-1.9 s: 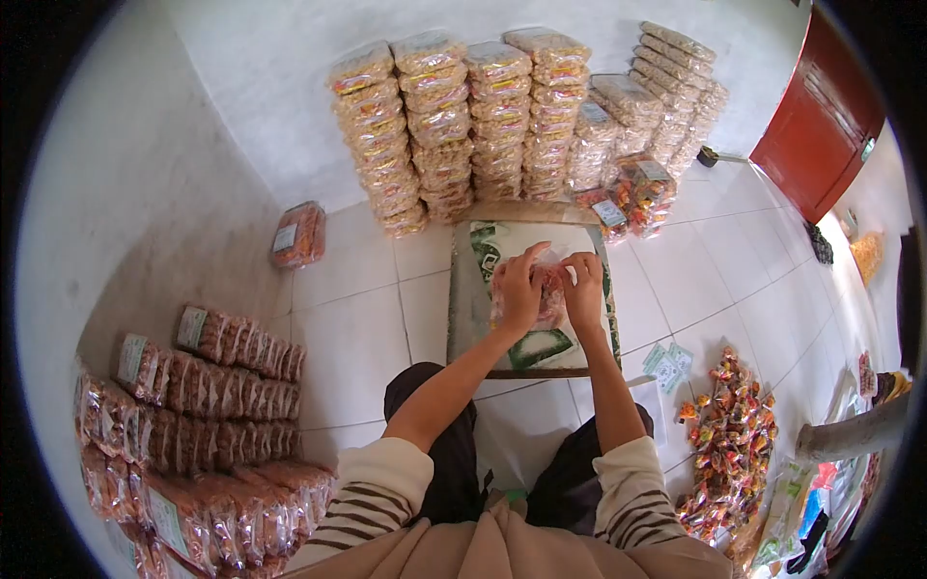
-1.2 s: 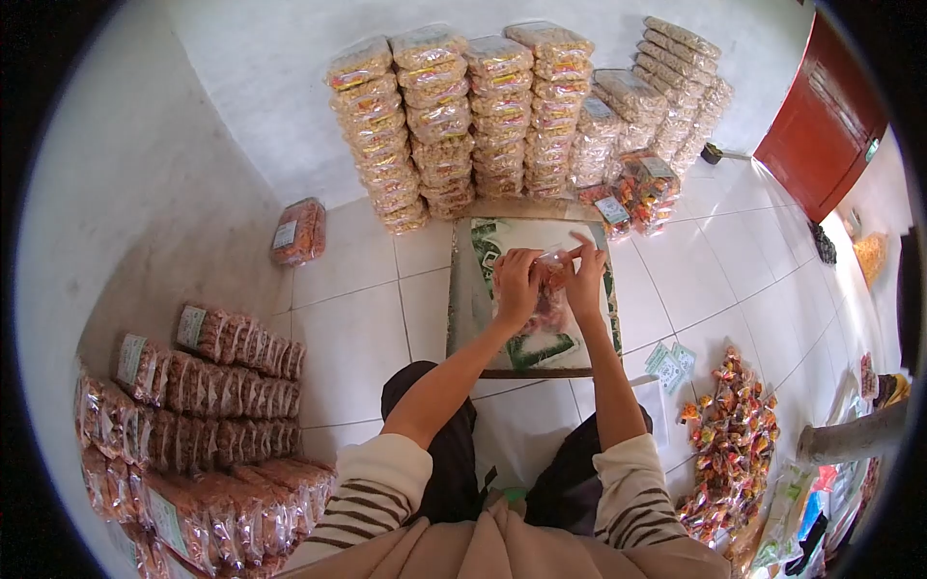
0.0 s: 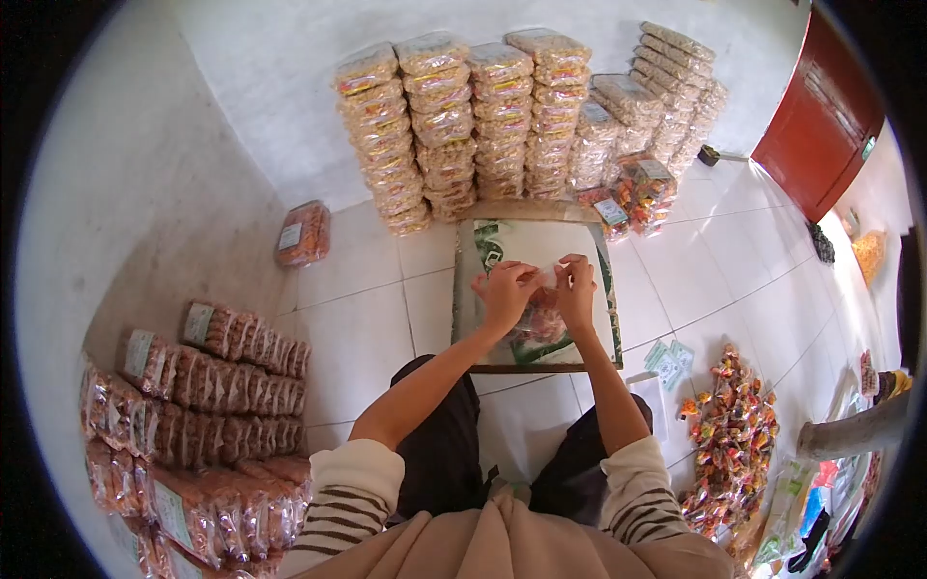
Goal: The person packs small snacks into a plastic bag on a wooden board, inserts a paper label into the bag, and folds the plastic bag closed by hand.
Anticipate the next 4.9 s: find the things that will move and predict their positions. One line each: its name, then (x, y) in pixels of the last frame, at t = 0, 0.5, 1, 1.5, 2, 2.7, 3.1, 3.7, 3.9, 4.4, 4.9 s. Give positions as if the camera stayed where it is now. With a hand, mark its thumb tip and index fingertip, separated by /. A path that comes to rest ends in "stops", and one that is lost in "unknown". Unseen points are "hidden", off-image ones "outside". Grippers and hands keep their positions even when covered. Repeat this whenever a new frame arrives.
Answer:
clear plastic bag of snacks with label: (539, 313) (537, 319) (536, 320) (535, 319) (535, 320) (535, 326) (543, 327) (536, 349) stops
left hand: (541, 275)/(535, 268) (543, 283)/(534, 276) (540, 294)/(533, 282) (533, 301)/(528, 289) (541, 298)/(534, 283) (542, 292)/(538, 290) (554, 285)/(543, 287) (548, 318)/(537, 319) (546, 326)/(543, 319) (540, 340)/(545, 329) (537, 339)/(542, 330)
right hand: (556, 268)/(560, 264) (551, 301)/(549, 275) (548, 301)/(548, 287) (550, 304)/(548, 288) (551, 304)/(550, 290) (556, 291)/(557, 293) (566, 288)/(567, 289) (558, 345)/(556, 325) (559, 355)/(554, 333) (566, 352)/(562, 331) (566, 348)/(562, 332)

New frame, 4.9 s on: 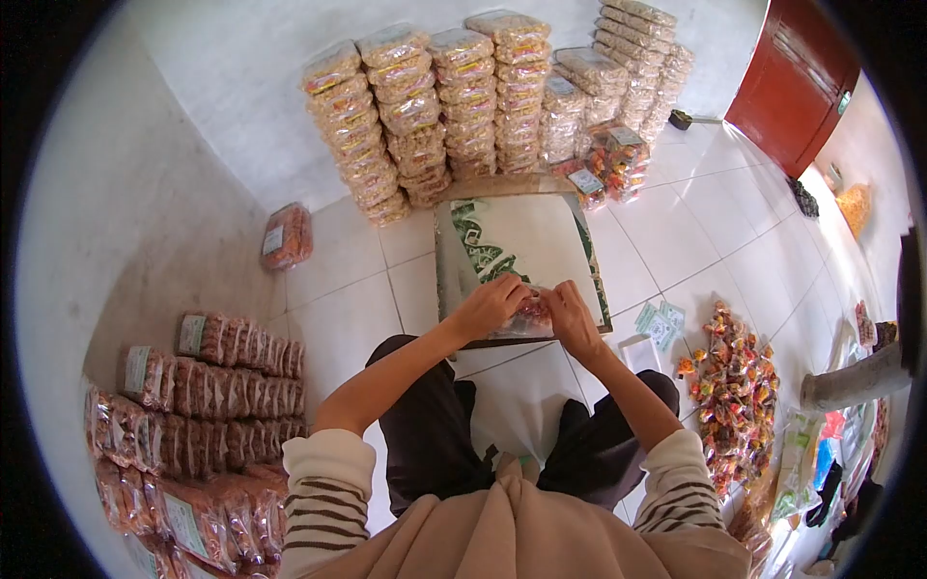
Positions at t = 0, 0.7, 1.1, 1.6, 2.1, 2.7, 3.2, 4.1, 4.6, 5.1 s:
clear plastic bag of snacks with label: (526, 314) (514, 318) (523, 322) (522, 325) (517, 314) (521, 317) (525, 320) (507, 279) (518, 259) (517, 260)
left hand: (520, 304)/(523, 294) (515, 300)/(514, 294) (525, 313)/(520, 303) (523, 314)/(513, 309) (523, 289)/(513, 285) (528, 308)/(519, 299) (526, 309)/(519, 304) (502, 327)/(491, 315) (516, 295)/(511, 289) (521, 231)/(515, 230)
right hand: (550, 311)/(544, 295) (540, 312)/(538, 306) (541, 311)/(537, 305) (542, 319)/(541, 311) (544, 291)/(541, 285) (543, 313)/(544, 302) (538, 316)/(539, 313) (524, 317)/(521, 314) (530, 296)/(529, 292) (542, 250)/(537, 230)

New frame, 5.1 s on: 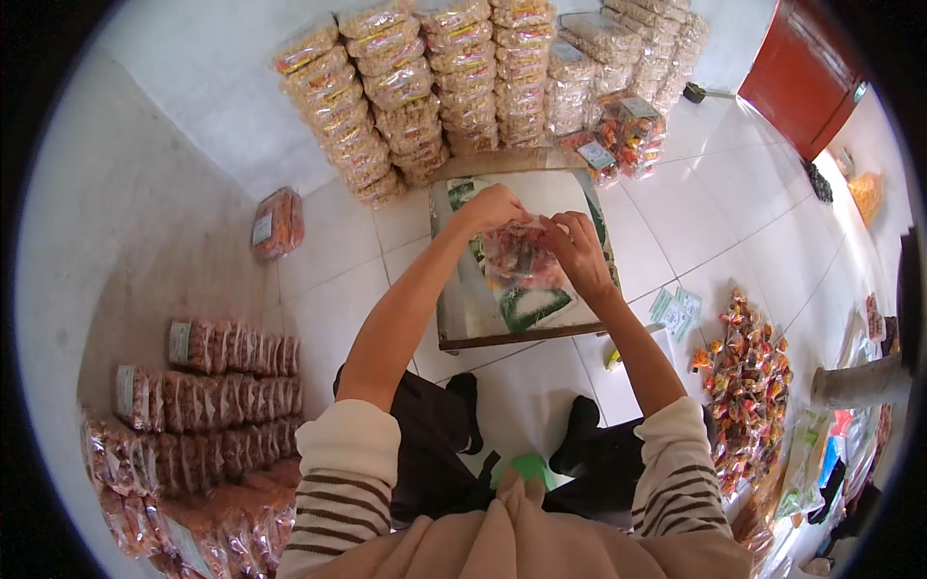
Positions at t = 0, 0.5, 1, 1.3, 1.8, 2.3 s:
clear plastic bag of snacks with label: (523, 253) (530, 273) (532, 272) (534, 270) (536, 275) (518, 289)
left hand: (527, 219)/(519, 217) (534, 252)/(531, 242) (529, 261)/(532, 252) (523, 256)/(529, 248) (523, 255)/(532, 241) (505, 313)/(493, 305)
right hand: (552, 243)/(546, 220) (554, 270)/(547, 248) (559, 264)/(553, 250) (558, 264)/(552, 249) (554, 264)/(547, 246) (542, 313)/(536, 299)

